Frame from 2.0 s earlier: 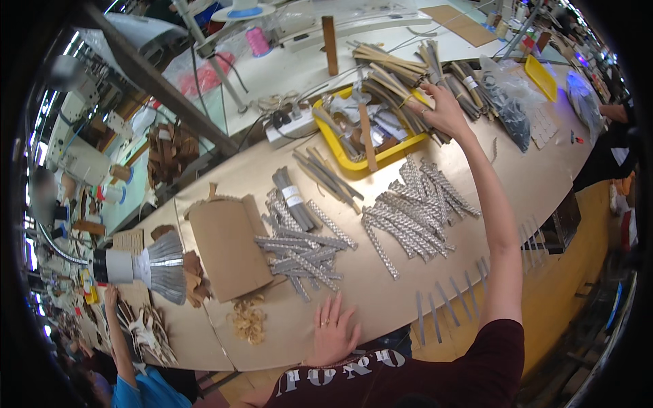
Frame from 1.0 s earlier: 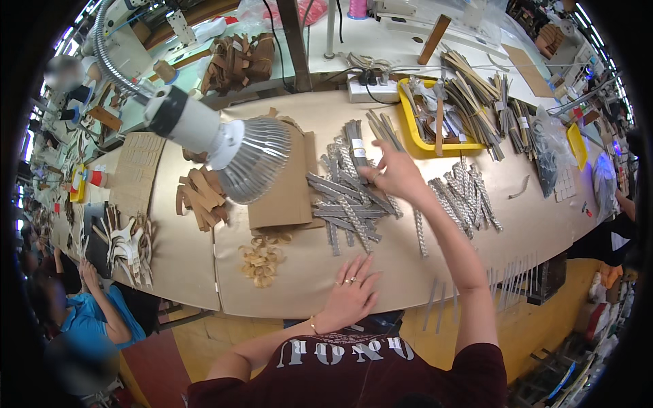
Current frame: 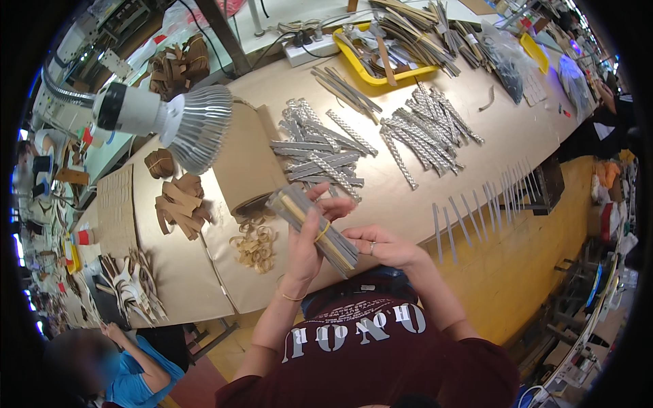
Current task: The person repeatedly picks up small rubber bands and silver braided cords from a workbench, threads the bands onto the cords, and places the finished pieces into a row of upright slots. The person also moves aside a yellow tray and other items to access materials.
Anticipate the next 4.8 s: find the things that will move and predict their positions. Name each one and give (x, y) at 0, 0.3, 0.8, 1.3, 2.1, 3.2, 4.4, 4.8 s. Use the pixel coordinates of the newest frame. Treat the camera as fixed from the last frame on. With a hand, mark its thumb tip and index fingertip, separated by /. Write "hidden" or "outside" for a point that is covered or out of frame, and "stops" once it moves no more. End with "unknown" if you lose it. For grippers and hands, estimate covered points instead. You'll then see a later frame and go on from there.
gray strip bundle with white label: (316, 231) (318, 214) (309, 71) (341, 79) stops
gray-backed silver braided cord: hidden hidden hidden hidden (362, 155) (355, 227) (367, 229) (348, 210)
left hand: (313, 210)/(324, 185) (297, 198)/(308, 181) (334, 242)/(336, 232) (349, 240)/(329, 207) (361, 158)/(352, 132) (372, 262)/(360, 227) (350, 259)/(332, 226) (331, 252)/(314, 226)
right hand: (349, 236)/(331, 235) (339, 231)/(325, 217) (310, 91)/(319, 84) (420, 151)/(429, 147) (367, 157)/(365, 143) (385, 222)/(387, 220) (377, 236)/(379, 225) (356, 221)/(363, 212)

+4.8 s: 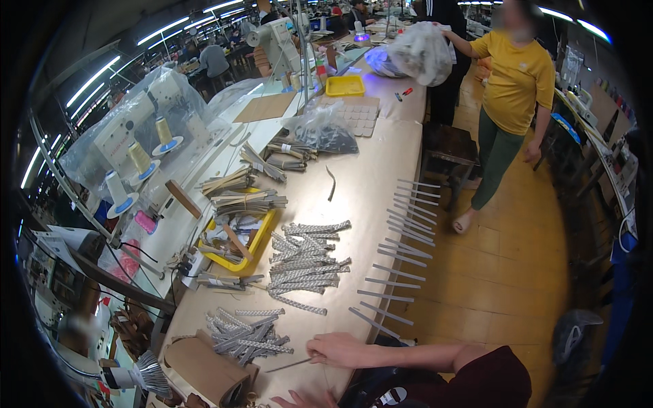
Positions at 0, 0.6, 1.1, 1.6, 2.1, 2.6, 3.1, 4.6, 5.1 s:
gray-backed silver braided cord: (289, 365) (305, 385) (305, 388) (269, 345) stops
silver braided cord: (298, 304) (298, 304) (298, 304) (298, 304) (295, 304) (296, 310) (301, 308) (317, 357) (331, 348)
flat gray strip: (373, 322) (373, 322) (373, 322) (373, 322) (373, 322) (373, 322) (373, 322) (365, 314) (346, 328)
left hand: (324, 390)/(296, 382) (323, 393)/(298, 386) (322, 393)/(297, 386) (327, 391)/(306, 384) (329, 392)/(308, 385) (329, 392)/(311, 385) (331, 391)/(314, 384) (351, 369)/(325, 351) (365, 359)/(339, 343)
right hand: (311, 363)/(312, 353) (308, 377)/(307, 372) (320, 385)/(315, 381) (307, 352)/(306, 341) (314, 307)/(317, 303) (319, 309)/(319, 312) (328, 305)/(326, 310) (376, 320)/(392, 318) (364, 333)/(377, 341)

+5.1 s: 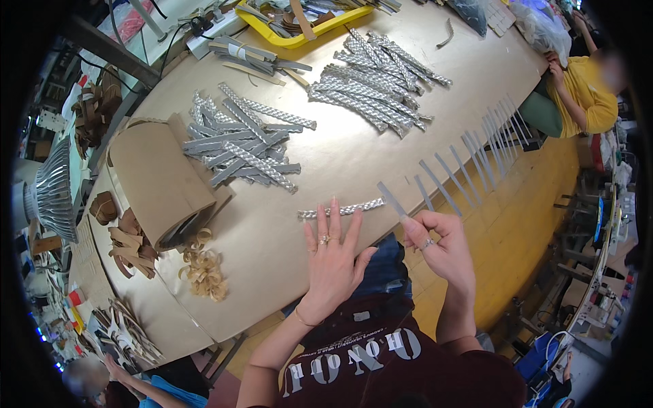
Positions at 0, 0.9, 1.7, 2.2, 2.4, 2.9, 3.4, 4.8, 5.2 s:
silver braided cord: (341, 210) (337, 211) (326, 213) (327, 211) (332, 211) (337, 211) stops
flat gray strip: (393, 202) (320, 251) (325, 215) (329, 215) (333, 214) (338, 213) stops
left hand: (369, 248)/(356, 210) (317, 253)/(309, 243) (314, 238)/(305, 218) (316, 239)/(307, 213) (316, 239)/(307, 212) (312, 241)/(305, 213) (335, 245)/(319, 212) (322, 251)/(338, 212) (325, 248)/(340, 211)
right hand: (405, 220)/(407, 239) (331, 252)/(337, 246) (326, 214)/(333, 215) (323, 215)/(332, 215) (329, 214)/(340, 215) (334, 211)/(345, 211) (339, 212)/(352, 214) (373, 213)/(380, 217) (370, 211)/(377, 213)

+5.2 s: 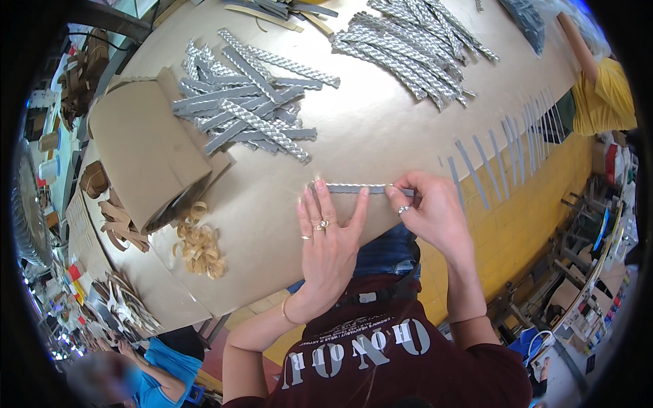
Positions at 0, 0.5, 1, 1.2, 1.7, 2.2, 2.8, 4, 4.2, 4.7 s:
silver braided cord: (357, 186) (361, 186) (360, 186) (360, 185) (359, 188) (361, 185) (360, 181) (241, 106) (235, 103) (235, 103)
flat gray strip: (357, 190) (360, 190) (360, 190) (360, 190) (358, 192) (360, 189) (359, 184) (241, 108) (235, 105) (235, 105)
left hand: (336, 224)/(358, 185) (346, 228)/(367, 188) (355, 223)/(378, 188) (355, 221)/(380, 185) (364, 222)/(380, 185) (373, 217)/(388, 182) (344, 225)/(312, 183) (264, 256)/(216, 224) (257, 252)/(210, 217) (259, 280)/(215, 234)
right hand: (392, 189)/(399, 191) (406, 191)/(411, 191) (405, 188)/(409, 189) (408, 187)/(413, 188) (410, 183)/(414, 187) (409, 187)/(413, 177) (394, 195)/(402, 178) (252, 168)/(269, 144) (285, 181)/(296, 160) (345, 171)/(349, 163)

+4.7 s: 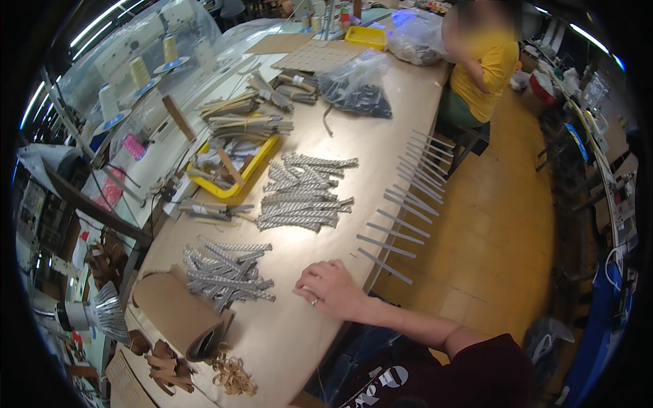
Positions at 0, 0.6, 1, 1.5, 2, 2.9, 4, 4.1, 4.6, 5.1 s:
silver braided cord: (298, 221) (298, 221) (296, 212) (304, 315) (313, 309) (308, 318) (304, 312) (310, 310) (314, 305) (317, 303)
left hand: (255, 353)/(227, 335) (342, 329)/(324, 315) (341, 330)/(325, 316) (327, 331)/(299, 313) (324, 328)/(294, 308) (318, 330)/(291, 314) (322, 330)/(293, 313) (323, 331)/(290, 313) stops
right hand: (300, 293)/(301, 288) (299, 218)/(301, 210) (317, 205)/(318, 203) (309, 312)/(307, 305) (306, 310)/(300, 302) (300, 314)/(293, 305) (303, 310)/(300, 302) (310, 310)/(310, 302) (329, 294)/(332, 288) (357, 273)/(365, 261)

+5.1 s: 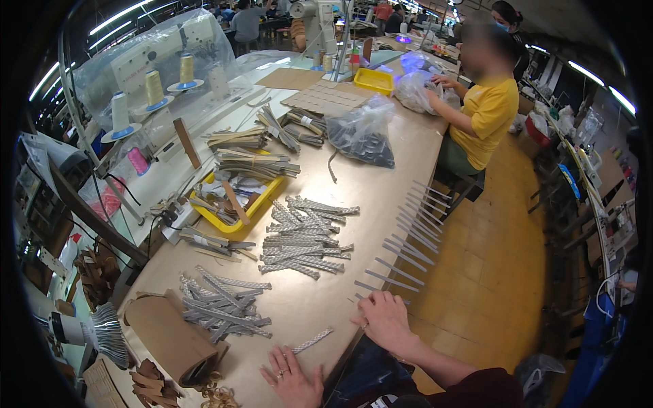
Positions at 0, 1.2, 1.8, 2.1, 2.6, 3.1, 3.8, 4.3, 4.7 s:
flat gray strip: (373, 307) (339, 328) (314, 365) (314, 370) (306, 351) stops
left hand: (320, 368)/(283, 350) (321, 366)/(287, 349) (299, 371)/(301, 367) (305, 371)/(305, 365) (299, 372)/(285, 360) (299, 372)/(286, 362) (301, 371)/(285, 357) (302, 374)/(285, 359) (311, 373)/(289, 356)
right hand: (352, 316)/(361, 305) (345, 331)/(352, 330) (325, 369)/(326, 356) (316, 372)/(316, 362) (297, 352)/(304, 349) (295, 352)/(303, 348) (298, 351)/(306, 346) (306, 345)/(315, 342) (305, 347)/(313, 343)

